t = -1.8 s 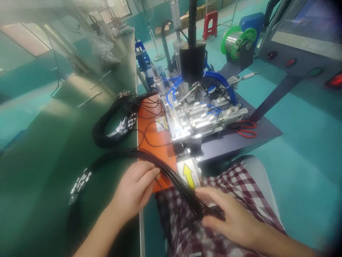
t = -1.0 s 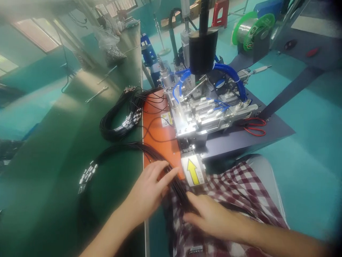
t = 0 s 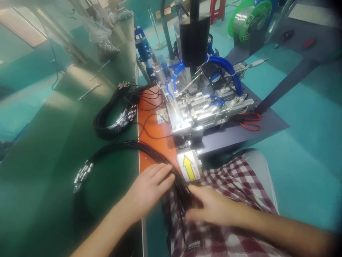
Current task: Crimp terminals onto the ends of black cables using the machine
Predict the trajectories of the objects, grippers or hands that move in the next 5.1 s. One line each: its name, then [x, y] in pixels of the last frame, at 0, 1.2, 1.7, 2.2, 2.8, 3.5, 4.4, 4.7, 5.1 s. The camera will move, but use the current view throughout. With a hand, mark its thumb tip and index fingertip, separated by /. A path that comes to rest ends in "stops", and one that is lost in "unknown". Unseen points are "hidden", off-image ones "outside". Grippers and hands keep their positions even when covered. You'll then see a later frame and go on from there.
single black cable: hidden hidden [155, 174] [166, 165] [176, 163] [187, 174] [196, 167] [193, 167] [191, 166]
left hand: [166, 181]/[173, 176] [151, 166]/[155, 162] [139, 168]/[145, 166] [149, 151]/[155, 150] [140, 135]/[135, 130] [186, 186]/[187, 188] [195, 170]/[194, 174] [190, 170]/[192, 172] [192, 170]/[192, 173]
right hand: [185, 217]/[188, 205] [198, 206]/[194, 192] [194, 198]/[176, 187] [193, 191]/[177, 186] [193, 189]/[181, 199] [190, 176]/[194, 174] [203, 163]/[201, 162] [196, 173]/[197, 170] [194, 170]/[196, 170]

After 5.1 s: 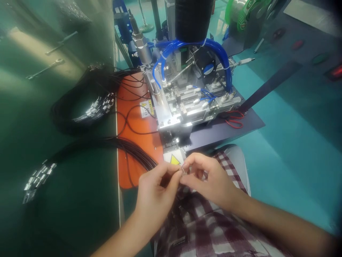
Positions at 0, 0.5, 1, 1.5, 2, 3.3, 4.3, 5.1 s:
single black cable: [180, 170] [179, 171] [177, 166] [179, 170] [181, 173] [171, 157] [175, 149] [173, 149]
left hand: [181, 174]/[181, 177] [176, 175]/[178, 181] [176, 169]/[178, 172] [178, 175]/[176, 179] [181, 175]/[183, 181] [173, 158]/[169, 164] [176, 151]/[176, 153] [170, 152]/[171, 153]
right hand: [183, 175]/[185, 173] [182, 169]/[187, 178] [184, 167]/[186, 173] [184, 169]/[184, 173] [187, 169]/[185, 176] [174, 156]/[176, 161] [180, 149]/[180, 156] [179, 148]/[176, 149]

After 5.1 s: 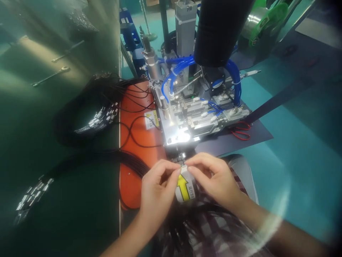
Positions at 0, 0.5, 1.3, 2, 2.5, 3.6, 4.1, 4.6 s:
single black cable: [182, 168] [184, 168] [185, 170] [187, 175] [187, 171] [193, 181] [193, 185] [190, 177]
left hand: [179, 171]/[180, 172] [181, 172]/[182, 172] [182, 174]/[183, 174] [189, 179]/[189, 181] [187, 174]/[186, 173] [191, 183]/[184, 174] [197, 187]/[192, 186] [192, 181]/[187, 183]
right hand: [189, 167]/[186, 168] [189, 170]/[188, 171] [194, 173]/[191, 175] [190, 173]/[193, 177] [190, 169]/[195, 174] [192, 176]/[197, 178] [193, 180]/[194, 186] [189, 166]/[187, 171]

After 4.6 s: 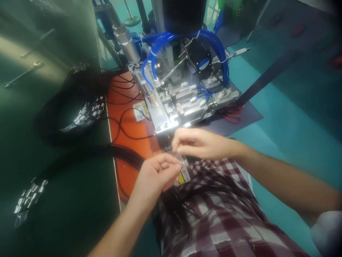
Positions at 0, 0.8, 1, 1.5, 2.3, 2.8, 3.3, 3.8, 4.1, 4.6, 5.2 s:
single black cable: [181, 161] [171, 153] [171, 154] [169, 151] [173, 152] [175, 159] [179, 158] [180, 159] [179, 158] [181, 165] [177, 158]
left hand: [183, 164]/[179, 167] [171, 155]/[170, 159] [171, 153]/[170, 159] [168, 152]/[167, 156] [172, 155]/[171, 158] [173, 157]/[172, 162] [179, 161]/[177, 166] [180, 162]/[179, 164] [179, 161]/[177, 163] [181, 170]/[183, 168] [175, 157]/[174, 165]
right hand: [179, 151]/[177, 156] [177, 149]/[174, 152] [173, 155]/[174, 155] [172, 156]/[174, 152] [179, 154]/[177, 154] [185, 161]/[177, 165] [187, 160]/[187, 162] [187, 159]/[190, 164] [185, 158]/[186, 161] [188, 162]/[188, 167] [180, 158]/[179, 158]

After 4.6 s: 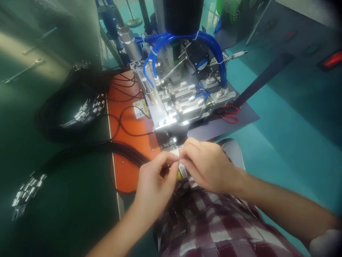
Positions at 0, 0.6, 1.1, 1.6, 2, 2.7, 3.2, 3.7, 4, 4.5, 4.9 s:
single black cable: [178, 160] [174, 153] [172, 151] [173, 150] [171, 147] [167, 143] [167, 143] [167, 143] [168, 142] [170, 141] [172, 140]
left hand: [178, 164]/[180, 163] [173, 152]/[171, 160] [171, 152]/[169, 154] [175, 149]/[169, 155] [171, 151]/[167, 146] [156, 149]/[162, 146] [155, 150]/[163, 145] [156, 149]/[162, 145] [155, 150]/[163, 144] [156, 149]/[166, 143] [157, 150]/[169, 142]
right hand: [185, 157]/[185, 162] [177, 153]/[177, 154] [175, 151]/[179, 159] [175, 151]/[179, 155] [176, 145]/[179, 149] [176, 138]/[180, 142] [175, 139]/[179, 143] [177, 139]/[180, 143] stops

